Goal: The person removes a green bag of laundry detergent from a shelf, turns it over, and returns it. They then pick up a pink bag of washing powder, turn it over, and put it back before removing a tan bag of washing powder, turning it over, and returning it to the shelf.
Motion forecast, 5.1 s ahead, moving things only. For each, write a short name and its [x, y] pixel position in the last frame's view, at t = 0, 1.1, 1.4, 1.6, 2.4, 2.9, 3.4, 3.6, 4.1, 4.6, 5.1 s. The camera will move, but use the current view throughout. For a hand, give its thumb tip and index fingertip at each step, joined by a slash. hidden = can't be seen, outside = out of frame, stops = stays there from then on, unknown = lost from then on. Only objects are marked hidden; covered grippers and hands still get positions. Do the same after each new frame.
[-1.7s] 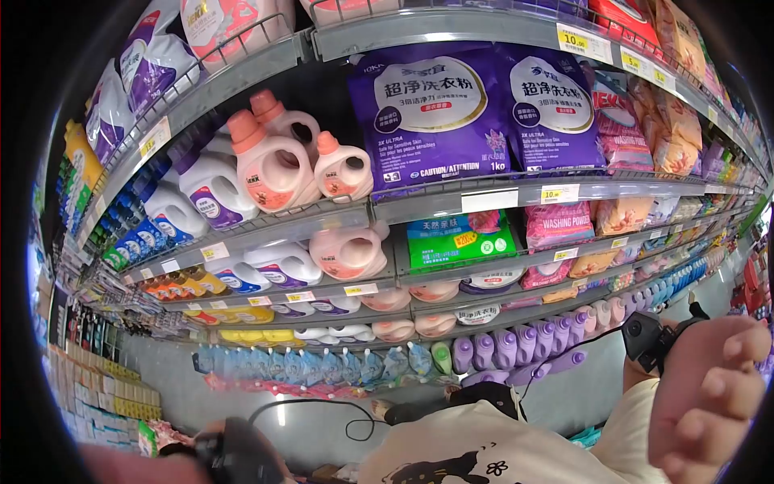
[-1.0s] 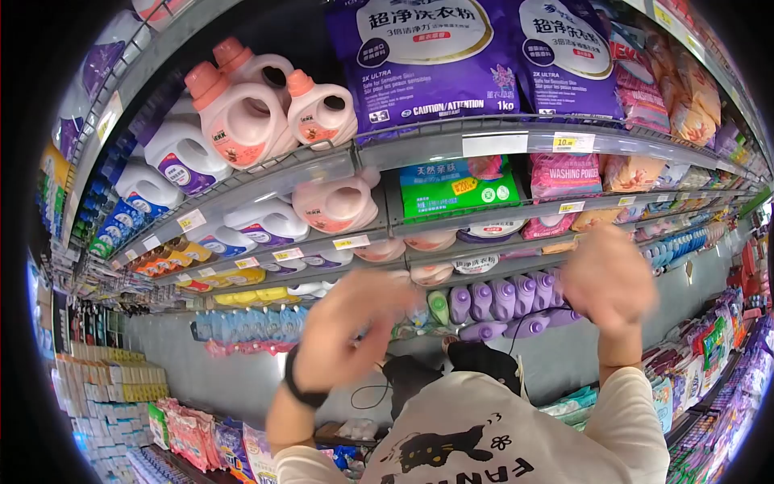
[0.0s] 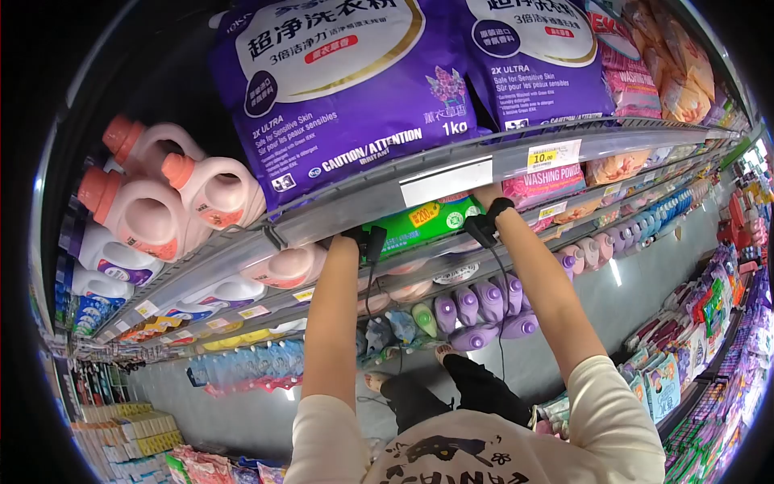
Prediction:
green Kispa laundry detergent bag: [423, 219] [423, 220] [429, 218] [431, 218] [421, 219] [424, 230] [414, 213] [409, 210] [414, 224] [428, 221] [439, 281]
left hand: [364, 188]/[345, 182] [381, 184]/[363, 169] [397, 201]/[375, 186] [397, 198]/[372, 189] [379, 216]/[346, 217] [459, 328]/[458, 307] unknown
right hand: [454, 180]/[462, 161] [443, 175]/[450, 155] [434, 184]/[442, 166] [437, 185]/[445, 170] [437, 189]/[446, 169] [463, 234]/[467, 209] [465, 184]/[469, 170] [457, 169]/[465, 151] [460, 156]/[467, 143] [465, 159]/[468, 146] [506, 231]/[501, 231]

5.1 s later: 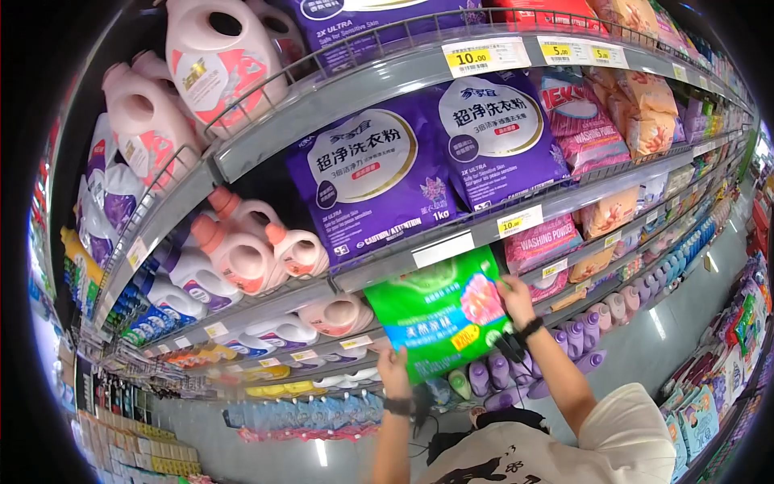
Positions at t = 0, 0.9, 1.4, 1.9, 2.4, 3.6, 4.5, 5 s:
green Kispa laundry detergent bag: [440, 315] [468, 445] [423, 476] [428, 477] [468, 467] outside outside outside
left hand: [402, 348]/[402, 345] [393, 463]/[385, 452] [346, 481]/[342, 477] outside outside outside/[450, 468] outside/[427, 483] outside/[452, 479]
right hand: [498, 284]/[496, 285] [553, 419]/[550, 406] [504, 416]/[504, 412] [507, 418]/[506, 409] [527, 385]/[528, 375] outside outside outside

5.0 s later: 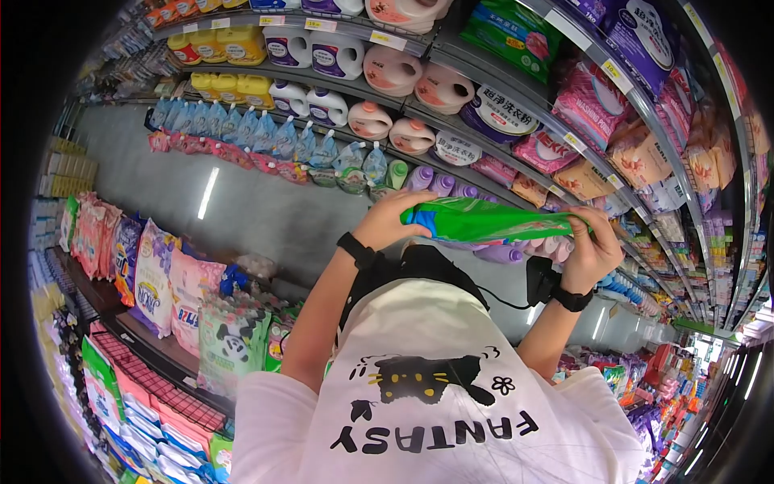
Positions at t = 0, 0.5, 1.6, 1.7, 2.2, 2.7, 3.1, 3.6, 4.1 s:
green Kispa laundry detergent bag: [486, 224] [497, 233] [513, 233] [514, 231] [514, 239] [513, 231] [514, 238] [513, 238] [506, 232]
left hand: [428, 235]/[434, 195] [425, 238]/[433, 200] [417, 230]/[428, 201] [417, 229]/[428, 203] [409, 225]/[419, 207] [411, 211]/[416, 205] [434, 227]/[438, 200] [436, 221]/[437, 206] [431, 220]/[433, 210]
right hand: [570, 214]/[574, 209] [585, 218]/[590, 212] [634, 236]/[639, 229] [636, 237]/[641, 231] [636, 237]/[640, 230] [640, 242]/[645, 235] [633, 235]/[636, 228] [629, 237]/[634, 229] [618, 235]/[624, 228]

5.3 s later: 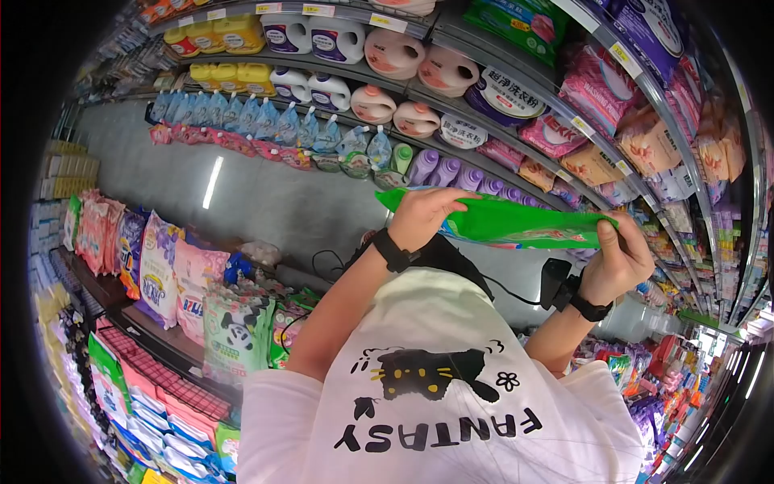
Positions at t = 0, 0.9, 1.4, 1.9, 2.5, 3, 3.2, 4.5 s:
green Kispa laundry detergent bag: [498, 223] [484, 208] [418, 167] [502, 196] [432, 183] [413, 200] [405, 201] [389, 213]
left hand: [458, 214]/[470, 193] [471, 189]/[469, 184] [323, 124]/[317, 115] [507, 180]/[513, 163] [436, 166]/[465, 157] [400, 172]/[414, 160] [392, 184]/[415, 170] [343, 186]/[341, 176]
right hand: [597, 221]/[607, 212] [542, 215]/[561, 193] [524, 180]/[524, 175] [523, 173]/[532, 170] [471, 205]/[479, 170] [463, 203]/[464, 175] [446, 210]/[442, 183] [440, 234]/[440, 193]

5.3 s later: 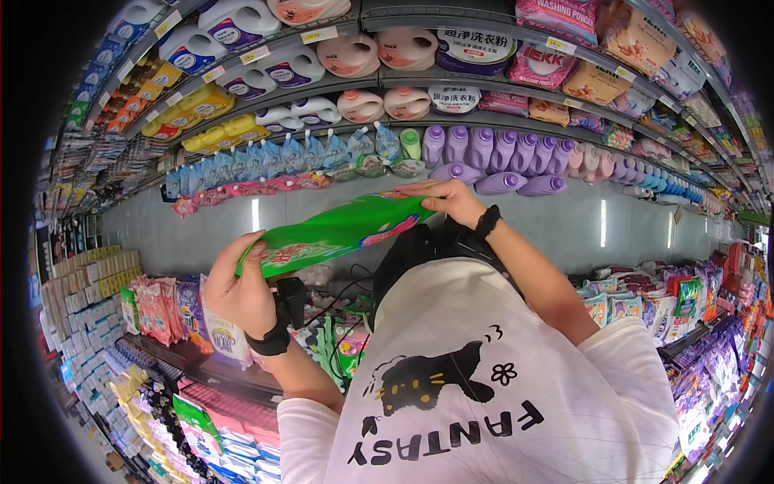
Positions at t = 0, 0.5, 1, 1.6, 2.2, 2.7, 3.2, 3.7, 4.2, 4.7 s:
green Kispa laundry detergent bag: [335, 234] [341, 228] [332, 235] [343, 227] [339, 228] [337, 224] [347, 227] [349, 224] [350, 234] [384, 220]
left hand: [256, 241]/[253, 235] [262, 245]/[261, 237] [251, 244]/[245, 239] [269, 243]/[264, 234] [252, 239]/[245, 233] [256, 237]/[252, 231] [273, 236]/[268, 227] [286, 239]/[286, 226] [308, 229]/[308, 218] [363, 230]/[369, 221]
right hand: [423, 208]/[405, 189] [425, 220]/[418, 188] [423, 203]/[415, 188] [428, 211]/[413, 193] [441, 196]/[434, 184] [435, 204]/[423, 188] [435, 213]/[415, 186] [421, 214]/[404, 183] [414, 206]/[396, 190] [414, 222]/[393, 204]

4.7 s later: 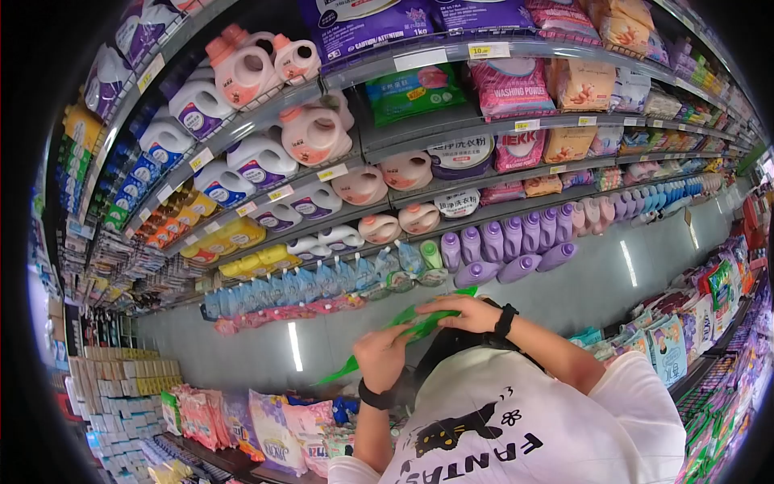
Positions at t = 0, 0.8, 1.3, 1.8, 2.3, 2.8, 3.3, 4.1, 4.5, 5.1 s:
green Kispa laundry detergent bag: [417, 324] [419, 313] [415, 315] [404, 273] [436, 290] [405, 313] [373, 304] [409, 149] [410, 88] [410, 96]
left hand: [403, 334]/[406, 326] [375, 344]/[346, 336] [362, 342]/[364, 340] [330, 297]/[335, 303] [368, 301]/[364, 310] [316, 351]/[313, 358] [258, 372]/[270, 355] [389, 196]/[380, 184] [386, 106]/[370, 97] [406, 95]/[391, 84]
right hand: [441, 322]/[422, 311] [447, 299]/[445, 295] [462, 274]/[455, 272] [488, 224]/[480, 222] [501, 249]/[486, 242] [438, 326]/[426, 298] [456, 312]/[447, 278] [464, 152]/[463, 147] [447, 75]/[445, 74] [422, 94]/[424, 83]

